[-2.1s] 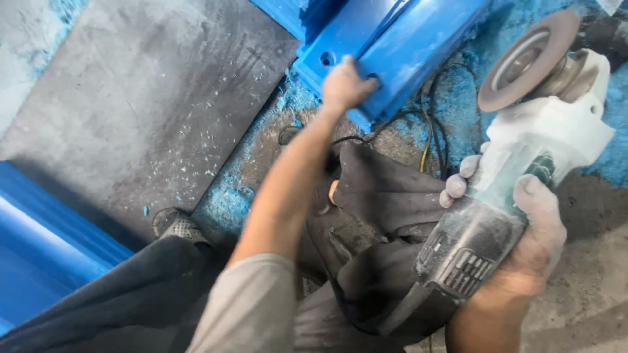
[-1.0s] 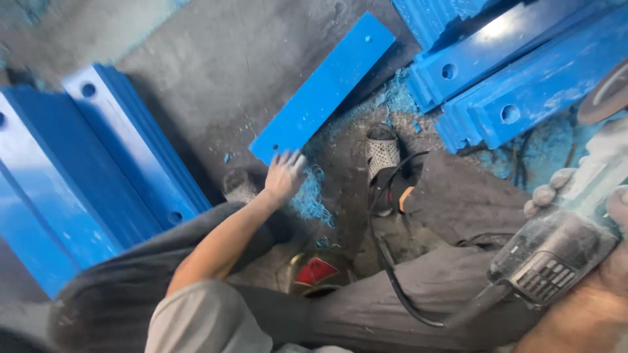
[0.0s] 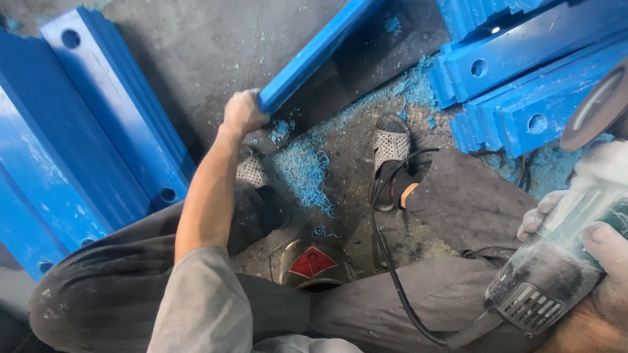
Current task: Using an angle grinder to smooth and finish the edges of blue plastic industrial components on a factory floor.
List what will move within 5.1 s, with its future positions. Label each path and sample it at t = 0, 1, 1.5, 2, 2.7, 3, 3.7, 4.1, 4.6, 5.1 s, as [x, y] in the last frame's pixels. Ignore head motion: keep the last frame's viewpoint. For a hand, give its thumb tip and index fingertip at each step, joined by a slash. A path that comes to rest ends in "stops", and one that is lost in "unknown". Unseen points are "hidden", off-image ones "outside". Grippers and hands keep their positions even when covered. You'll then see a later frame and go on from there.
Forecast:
white and grey angle grinder: [581, 221] [522, 114] [497, 69] [457, 89] [424, 83] [419, 77] [422, 79] [417, 78] [414, 83] [410, 82]
blue plastic plank with two holes: [319, 49] [330, 19] [336, 59] [318, 75] [311, 80] [310, 84] [310, 89] stops

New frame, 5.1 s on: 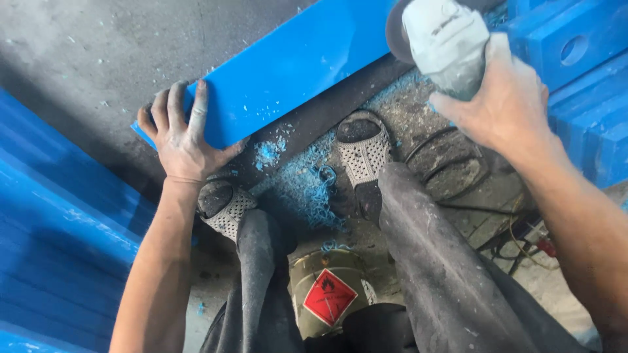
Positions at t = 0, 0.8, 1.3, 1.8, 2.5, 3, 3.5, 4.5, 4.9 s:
white and grey angle grinder: [449, 57] [488, 122] [500, 118] [495, 120] [471, 121] [490, 66] [358, 65] [440, 4] [350, 62]
blue plastic plank with two holes: [285, 65] [321, 57] [301, 75] [306, 77] [286, 57] [284, 29] [278, 37] [280, 26] [268, 35]
left hand: [240, 142]/[203, 83] [325, 53]/[351, 3] [364, 9]/outside outside [257, 123]/[238, 40] [218, 122]/[206, 86] [202, 124]/[189, 112] [197, 126]/[179, 116] [197, 128]/[181, 115]
right hand: [434, 97]/[488, 52] [456, 146]/[498, 105] [470, 139]/[503, 102] [466, 141]/[499, 107] [445, 143]/[480, 110] [457, 103]/[507, 61] [359, 116]/[397, 60] [396, 64]/[456, 17] [345, 113]/[386, 69]

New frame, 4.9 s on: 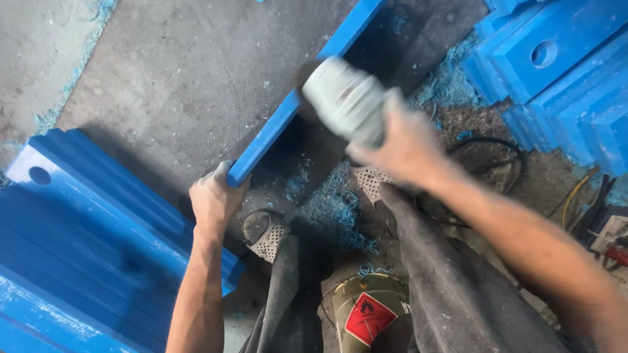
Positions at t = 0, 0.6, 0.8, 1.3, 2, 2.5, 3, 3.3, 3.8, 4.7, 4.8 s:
white and grey angle grinder: [351, 106] [321, 150] [398, 87] [329, 123] [455, 20] [328, 132] [254, 193] [374, 70] [268, 174] [458, 26] [424, 82]
blue plastic plank with two holes: [296, 98] [297, 89] [293, 93] [287, 88] [312, 90] [306, 107] [296, 107] [297, 109] [312, 84] stops
left hand: [247, 174]/[236, 166] [244, 175]/[232, 169] [244, 178]/[231, 167] [246, 180]/[229, 170] [243, 190]/[233, 178] [246, 190]/[227, 180] [244, 193]/[228, 183] [248, 191]/[228, 185] [241, 185]/[224, 171] [238, 180]/[222, 169] [239, 182]/[220, 173]
right hand: [355, 145]/[384, 106] [333, 180]/[348, 135] [383, 128]/[415, 84] [341, 150]/[361, 111] [439, 54]/[476, 4] [338, 168]/[343, 124] [280, 217]/[258, 182] [384, 113]/[396, 67] [298, 193]/[288, 153] [444, 84]/[488, 35] [419, 130]/[451, 84]

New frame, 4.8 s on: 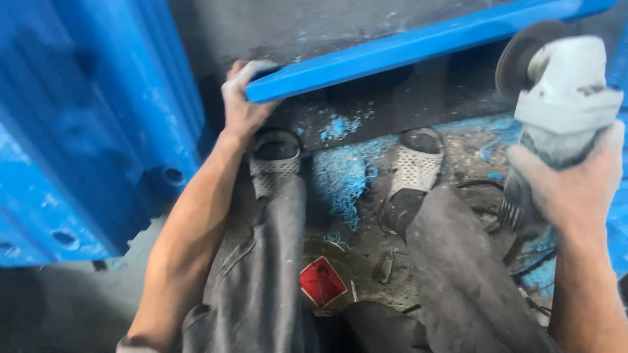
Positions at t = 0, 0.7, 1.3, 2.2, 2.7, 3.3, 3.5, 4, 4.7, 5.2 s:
white and grey angle grinder: [557, 116] outside outside outside outside outside outside outside outside outside
blue plastic plank with two holes: [422, 45] outside outside outside outside outside outside outside outside outside
left hand: [287, 87]/[275, 61] [336, 173]/[334, 135] outside [406, 316]/[431, 310] [410, 319]/[435, 315] [410, 315]/[434, 307] [410, 316]/[431, 309] [420, 320]/[434, 305] [420, 322]/[436, 313] [419, 324]/[431, 313]
right hand: [517, 151]/[575, 132] outside outside outside outside outside outside outside outside outside

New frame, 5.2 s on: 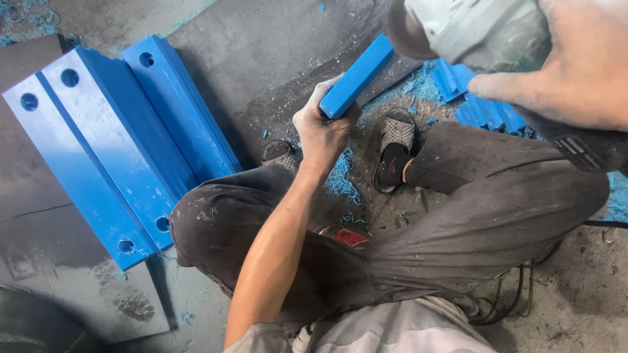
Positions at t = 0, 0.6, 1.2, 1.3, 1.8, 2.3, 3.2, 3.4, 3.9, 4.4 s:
white and grey angle grinder: [491, 37] [435, 69] [576, 83] [575, 99] [538, 94] [530, 90] outside outside [385, 59] [348, 78]
blue plastic plank with two holes: [357, 78] [340, 100] [361, 44] [358, 26] [369, 1] [350, 56] [333, 75] [333, 75] [330, 72] [297, 64]
left hand: [353, 101]/[342, 78] [356, 106]/[344, 78] [354, 88]/[327, 67] [348, 87]/[328, 67] [315, 72]/[312, 65] [288, 100]/[291, 78] [250, 141]/[232, 123] [271, 143]/[243, 122] [290, 140]/[280, 130] [278, 135]/[269, 125]
right hand: [472, 94]/[491, 13] [451, 135]/[487, 64] [580, 91]/[550, 73] [583, 101]/[555, 84] [531, 105]/[517, 82] [526, 83]/[507, 82] [549, 15]/[539, 5] [484, 24]/[484, 6] [386, 79]/[381, 60] [356, 101]/[359, 73]

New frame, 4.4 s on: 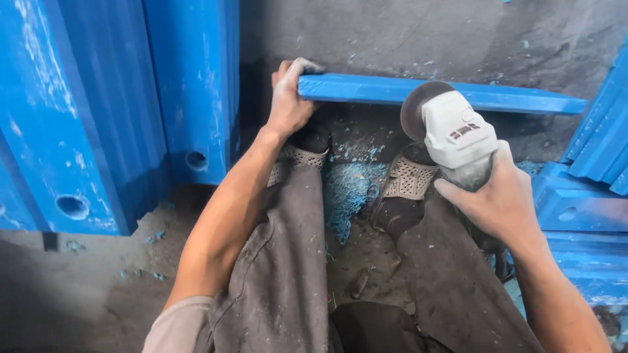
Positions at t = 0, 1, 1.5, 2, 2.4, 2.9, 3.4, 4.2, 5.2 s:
white and grey angle grinder: [459, 142] [357, 124] [342, 123] [384, 131] [361, 129] [392, 137] [458, 132] [492, 141] [552, 180]
blue plastic plank with two holes: [437, 94] [384, 100] [383, 103] [390, 102] [395, 100] [429, 92] [437, 88] [475, 94] [499, 96]
left hand: [316, 94]/[316, 73] [308, 102]/[304, 78] [315, 107]/[302, 83] [303, 108]/[303, 87] [300, 106]/[301, 86] [312, 103]/[305, 84] [315, 102]/[306, 83] [309, 94]/[304, 78] [307, 85]/[301, 74]
right hand: [439, 182]/[476, 149] [353, 165]/[381, 124] [340, 164]/[367, 122] [373, 168]/[405, 133] [357, 169]/[383, 128] [387, 174]/[421, 140] [434, 164]/[475, 143] [466, 172]/[509, 156] [525, 179]/[565, 177]

